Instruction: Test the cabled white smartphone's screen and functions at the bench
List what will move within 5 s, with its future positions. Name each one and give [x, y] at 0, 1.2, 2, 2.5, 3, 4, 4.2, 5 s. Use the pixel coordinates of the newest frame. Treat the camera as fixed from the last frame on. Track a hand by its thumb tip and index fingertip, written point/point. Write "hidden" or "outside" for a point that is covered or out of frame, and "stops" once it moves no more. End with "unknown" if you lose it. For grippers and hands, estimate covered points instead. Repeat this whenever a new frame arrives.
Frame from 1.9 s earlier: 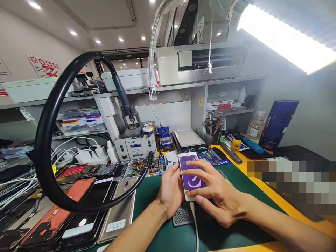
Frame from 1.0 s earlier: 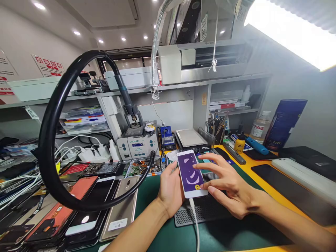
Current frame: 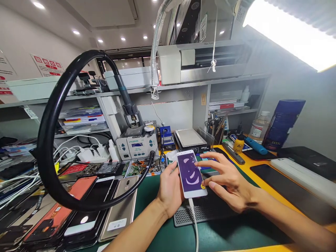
right hand: [213, 184]/[206, 189] [209, 168]/[199, 162] [208, 171]/[198, 166] [209, 178]/[199, 179] [209, 186]/[199, 189] [203, 191]/[190, 187] [202, 187]/[189, 182] [205, 178]/[193, 175]

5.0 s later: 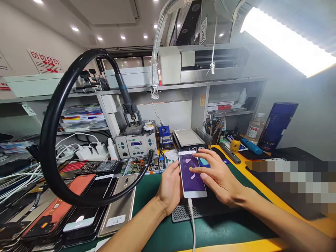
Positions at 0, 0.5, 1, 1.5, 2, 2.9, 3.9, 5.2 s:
right hand: [203, 175]/[191, 173] [203, 184]/[193, 184] [206, 173]/[196, 175] [205, 170]/[196, 169] [203, 169]/[194, 162] [202, 173]/[192, 167] [200, 179]/[190, 167] [209, 178]/[198, 177]

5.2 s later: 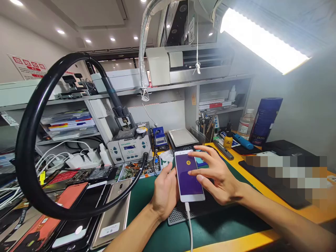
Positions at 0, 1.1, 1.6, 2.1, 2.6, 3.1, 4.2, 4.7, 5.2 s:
right hand: [201, 177]/[191, 177] [204, 177]/[194, 179] [204, 186]/[196, 190] [202, 173]/[192, 175] [202, 194]/[191, 195] [205, 193]/[195, 197] [206, 177]/[196, 180] [203, 166]/[193, 165] [205, 160]/[194, 156]

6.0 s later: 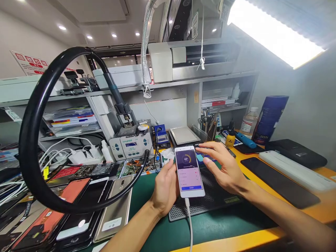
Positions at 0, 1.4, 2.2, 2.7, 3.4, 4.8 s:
white smartphone with cable attached: [189, 171] [187, 171] [189, 173] [190, 175] [186, 172] [189, 181]
left hand: [174, 158]/[193, 155] [175, 158]/[193, 160] [177, 161]/[194, 164] [180, 162]/[196, 164] [176, 162]/[190, 163] [174, 162]/[191, 163]
right hand: [205, 160]/[197, 151] [205, 169]/[191, 163] [203, 181]/[187, 166] [199, 168]/[191, 167] [206, 146]/[210, 161] [166, 181]/[154, 153]

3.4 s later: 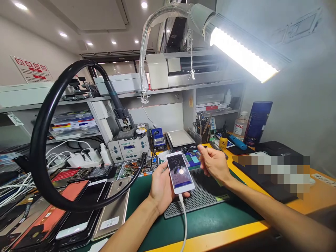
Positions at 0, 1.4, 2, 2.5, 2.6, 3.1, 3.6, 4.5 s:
white smartphone with cable attached: [180, 172] [183, 180] [177, 174] [173, 169] [181, 174] [179, 170] [172, 165] [175, 166]
right hand: [199, 147]/[202, 161] [161, 180]/[151, 154] [159, 238]/[140, 188] [167, 178]/[158, 153] [183, 155]/[171, 143] [193, 159]/[189, 164] [188, 163]/[188, 168] [189, 171]/[193, 172]

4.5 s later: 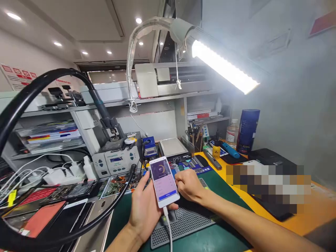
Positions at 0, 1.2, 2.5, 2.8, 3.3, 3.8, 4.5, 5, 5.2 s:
left hand: [153, 172]/[170, 171] [147, 172]/[162, 167] [151, 168]/[170, 171] stops
right hand: [180, 184]/[184, 186] [180, 185]/[168, 177] [175, 180]/[165, 178] [173, 174]/[162, 176] [172, 169]/[162, 173] [169, 171]/[161, 177] [172, 180]/[163, 176] stops

